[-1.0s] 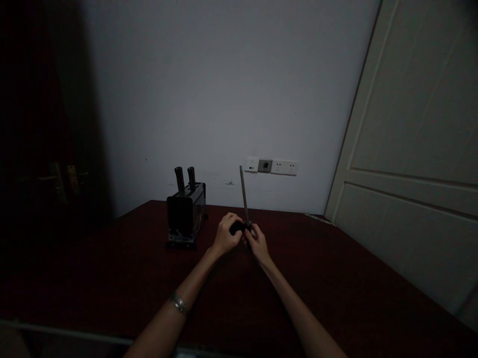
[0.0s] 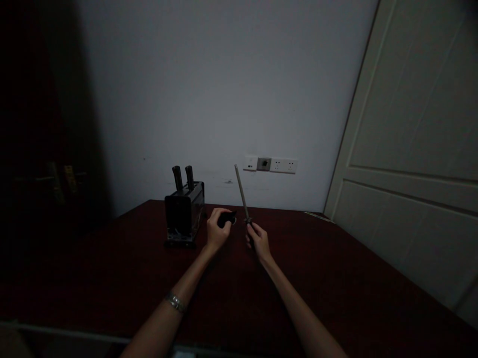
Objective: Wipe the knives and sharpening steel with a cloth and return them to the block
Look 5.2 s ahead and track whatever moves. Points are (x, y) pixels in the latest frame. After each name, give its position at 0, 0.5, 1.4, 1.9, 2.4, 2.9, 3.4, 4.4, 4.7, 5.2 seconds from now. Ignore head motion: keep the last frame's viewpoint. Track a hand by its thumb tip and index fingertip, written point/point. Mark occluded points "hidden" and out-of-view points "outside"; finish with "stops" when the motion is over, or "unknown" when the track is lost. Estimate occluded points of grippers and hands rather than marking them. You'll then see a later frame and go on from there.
black cloth with white trim: (226, 218) (230, 220) (239, 226) (239, 224) (240, 227) (231, 218) (236, 224) (234, 223) (230, 220) (234, 223)
left hand: (227, 221)/(231, 214) (231, 224)/(236, 217) (239, 231)/(246, 222) (238, 229)/(244, 223) (240, 230)/(246, 222) (231, 223)/(236, 215) (236, 227)/(240, 222) (235, 226)/(239, 222) (230, 222)/(233, 216) (235, 227)/(240, 220)

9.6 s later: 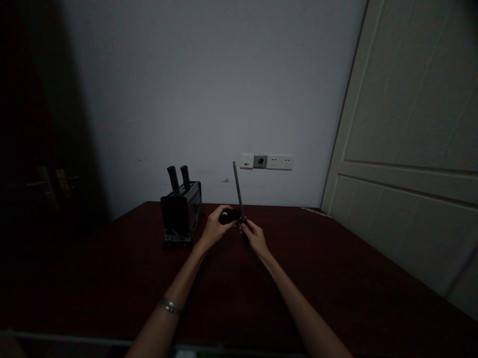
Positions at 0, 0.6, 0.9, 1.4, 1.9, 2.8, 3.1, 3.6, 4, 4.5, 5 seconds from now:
sharpening steel with black handle: (240, 203) (234, 203) (242, 203) (246, 202) (242, 203) (239, 208) (238, 208) (236, 211) (242, 211) (251, 206) (250, 203)
black cloth with white trim: (229, 216) (229, 219) (228, 217) (227, 215) (228, 216) (236, 225) (232, 224) (221, 217) (230, 223) (230, 233) (226, 246)
left hand: (235, 221)/(232, 212) (230, 222)/(235, 215) (229, 221)/(234, 214) (223, 221)/(232, 211) (221, 224)/(232, 212) (229, 232)/(243, 222) (225, 230)/(238, 222) (221, 223)/(228, 214) (226, 230)/(237, 223) (229, 242)/(235, 220) (224, 223)/(228, 215)
right hand: (242, 224)/(239, 226) (240, 226)/(238, 220) (243, 224)/(241, 225) (245, 223)/(247, 220) (244, 224)/(243, 222) (247, 226)/(245, 231) (246, 227)/(243, 232) (244, 229)/(239, 234) (245, 227)/(241, 233) (253, 221)/(247, 224) (253, 216)/(246, 219)

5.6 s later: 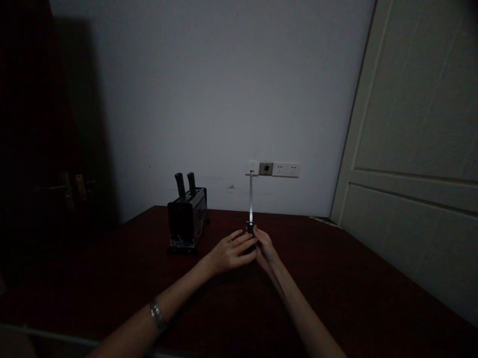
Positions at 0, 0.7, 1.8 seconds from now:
sharpening steel with black handle: (251, 213) (246, 198) (191, 119)
left hand: (248, 256)/(257, 255) (242, 220)/(253, 209) (190, 94)/(190, 92)
right hand: (253, 227)/(247, 229) (252, 230)/(247, 239) (239, 243)/(236, 254)

